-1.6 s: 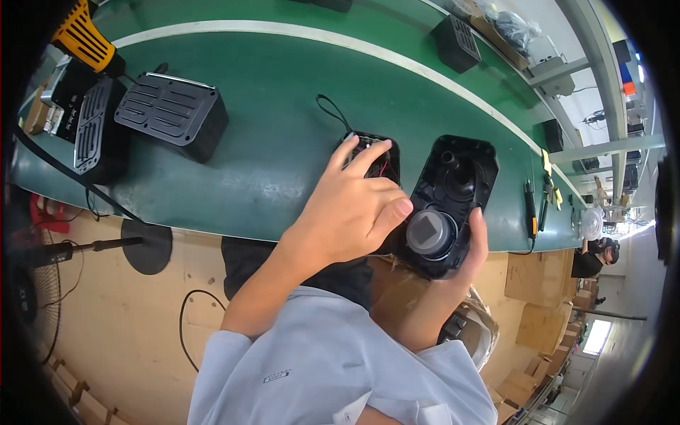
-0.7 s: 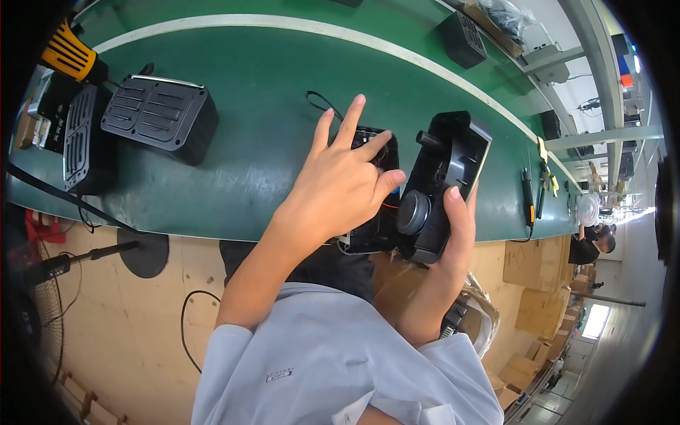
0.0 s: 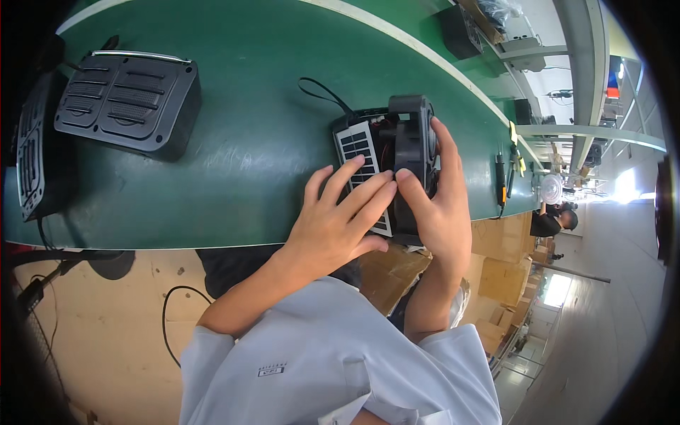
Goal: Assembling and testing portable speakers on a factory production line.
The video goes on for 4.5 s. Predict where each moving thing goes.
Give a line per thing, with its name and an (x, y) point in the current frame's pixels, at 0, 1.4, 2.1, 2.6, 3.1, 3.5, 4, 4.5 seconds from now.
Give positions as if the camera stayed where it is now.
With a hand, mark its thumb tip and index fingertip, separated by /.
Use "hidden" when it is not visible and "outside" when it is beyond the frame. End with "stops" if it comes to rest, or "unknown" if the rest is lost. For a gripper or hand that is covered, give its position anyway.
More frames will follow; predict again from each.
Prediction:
black portable speaker with solar panel: (391, 170) (390, 170) (395, 168) (397, 170) (399, 167) (400, 167) (397, 163) (402, 158)
left hand: (379, 246)/(394, 186) (387, 244)/(386, 180) (384, 242)/(391, 178) (386, 242)/(395, 180) (387, 242)/(396, 180) (387, 237)/(396, 181) (353, 180)/(364, 146) (346, 128)/(354, 117)
right hand: (404, 172)/(437, 123) (384, 178)/(425, 122) (387, 178)/(432, 118) (389, 177)/(434, 122) (388, 178)/(436, 121) (389, 176)/(436, 125) (381, 190)/(423, 122) (386, 181)/(423, 108)

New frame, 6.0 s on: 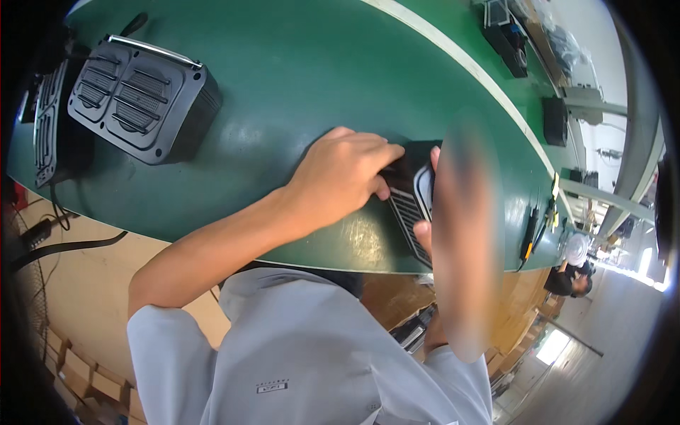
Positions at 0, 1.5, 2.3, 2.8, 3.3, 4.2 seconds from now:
black portable speaker with solar panel: (420, 200) (395, 185) (371, 210) (430, 39) outside (467, 2)
black portable speaker with solar panel: (506, 40) (506, 40) (506, 40) (506, 40) (506, 40) (526, 85)
left hand: (377, 190)/(398, 155) (450, 122)/(406, 120) (408, 141)/(389, 148) (289, 67)/(295, 38) (346, 204)/(348, 162) (356, 211)/(360, 169)
right hand: (415, 221)/(433, 155) (456, 219)/(452, 192) (424, 261)/(439, 213) (434, 94)/(495, 53) outside (530, 90)/(533, 87)

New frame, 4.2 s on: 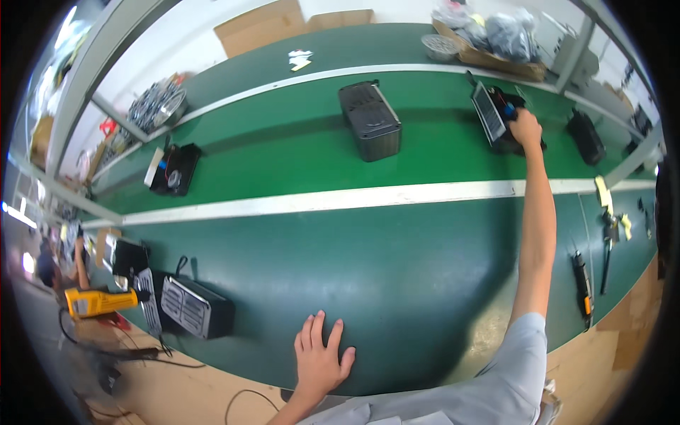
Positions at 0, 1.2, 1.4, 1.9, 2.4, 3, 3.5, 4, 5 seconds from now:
black portable speaker with solar panel: (370, 120) (405, 115) (396, 120) (408, 191) stops
black portable speaker with solar panel: (506, 119) (395, 349) (395, 349) (397, 344) (404, 349) (380, 394) (352, 390) (340, 387) (339, 392)
left hand: (350, 351)/(339, 323) (426, 135)/(418, 108) (427, 132)/(410, 110) (394, 301)/(371, 292) (396, 275)/(388, 268) (356, 359)/(377, 354) (355, 354)/(364, 354) (355, 367)/(348, 359) (354, 360)/(348, 358)
right hand: (512, 121)/(514, 113) (472, 358)/(481, 351) (468, 353)/(473, 348) (468, 339)/(467, 325) (516, 306)/(464, 288) (444, 389)/(451, 338) (390, 381)/(427, 330) (373, 392)/(413, 336) (368, 395)/(401, 347)

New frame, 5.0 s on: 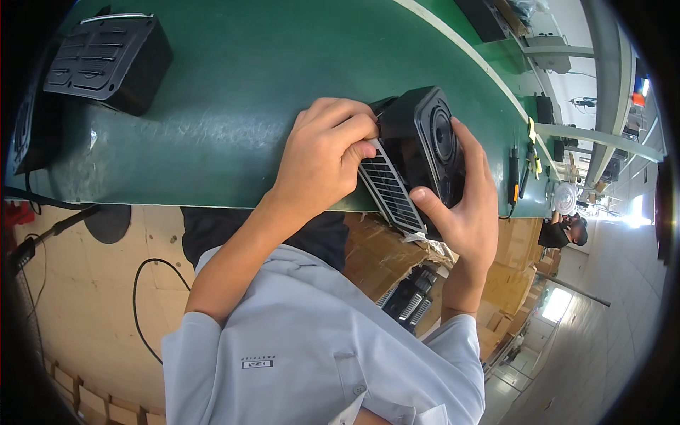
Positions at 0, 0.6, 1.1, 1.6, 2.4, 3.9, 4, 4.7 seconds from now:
black portable speaker with solar panel: (410, 165) (402, 161) (393, 153) (395, 151) (394, 160) outside outside outside
left hand: (367, 145)/(364, 138) (368, 146)/(351, 116) (343, 139)/(349, 129) (345, 132)/(346, 127) (433, 108)/(411, 122) (298, 164)/(289, 117) (302, 164)/(293, 117) (305, 158)/(308, 129)
right hand: (406, 191)/(456, 121) (388, 194)/(444, 123) (382, 178)/(420, 97) (384, 168)/(392, 101) (406, 165)/(393, 137) (448, 13)/outside (448, 15)/outside (488, 23)/(488, 4)

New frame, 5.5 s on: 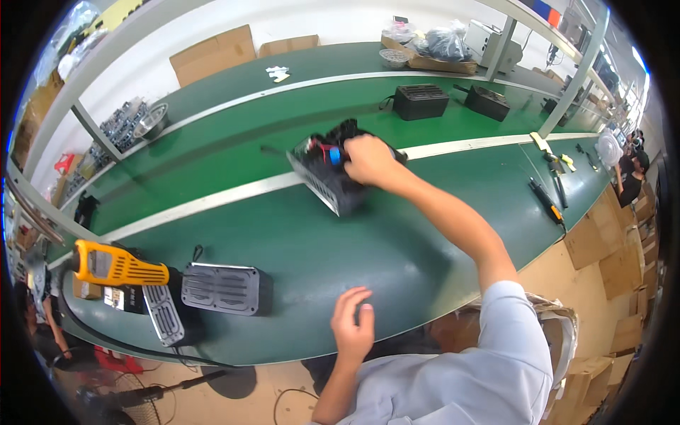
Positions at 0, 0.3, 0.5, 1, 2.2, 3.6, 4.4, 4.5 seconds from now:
black portable speaker with solar panel: (345, 167) (404, 262) (412, 261) (406, 263) (392, 292) (362, 304) (356, 305) (356, 306)
left hand: (370, 304)/(371, 294) (332, 281)/(330, 276) (379, 215)/(362, 212) (378, 210)/(370, 207) (383, 270)/(397, 266) (390, 284)/(360, 263) (384, 284)/(344, 257) (382, 282)/(341, 256)
right hand: (353, 164)/(355, 157) (409, 261)/(409, 253) (407, 266)/(408, 257) (427, 233)/(416, 226) (432, 263)/(434, 215) (407, 293)/(401, 227) (402, 296)/(391, 233) (401, 296)/(389, 234)

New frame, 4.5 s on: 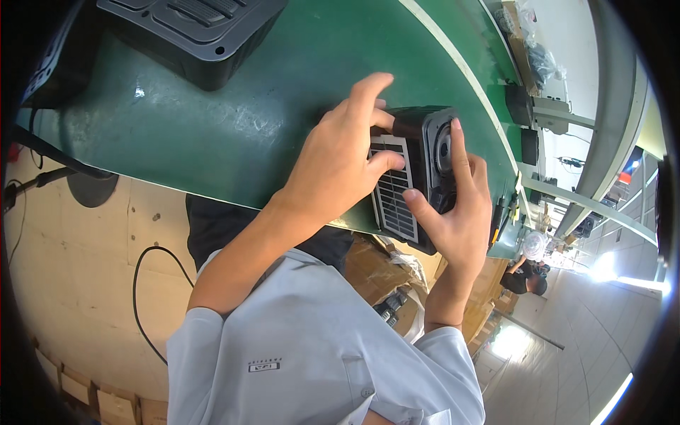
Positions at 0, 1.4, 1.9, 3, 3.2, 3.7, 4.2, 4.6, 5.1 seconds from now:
black portable speaker with solar panel: (412, 178) (409, 176) (413, 190) (417, 168) (414, 196) (415, 196) (410, 206) (410, 200) (404, 145)
left hand: (396, 161)/(391, 93) (362, 130)/(371, 122) (372, 137)/(392, 116) (407, 135)/(409, 108) (404, 170)/(408, 132) (408, 234)/(378, 149) (394, 237)/(377, 156) (401, 210)/(383, 133) (401, 123)/(389, 83)
right hand: (405, 194)/(456, 123) (396, 161)/(414, 106) (407, 165)/(425, 110) (472, 187)/(456, 155) (473, 205)/(452, 168) (442, 251)/(446, 203) (430, 261)/(444, 205) (452, 235)/(436, 182) (450, 173)/(440, 133)

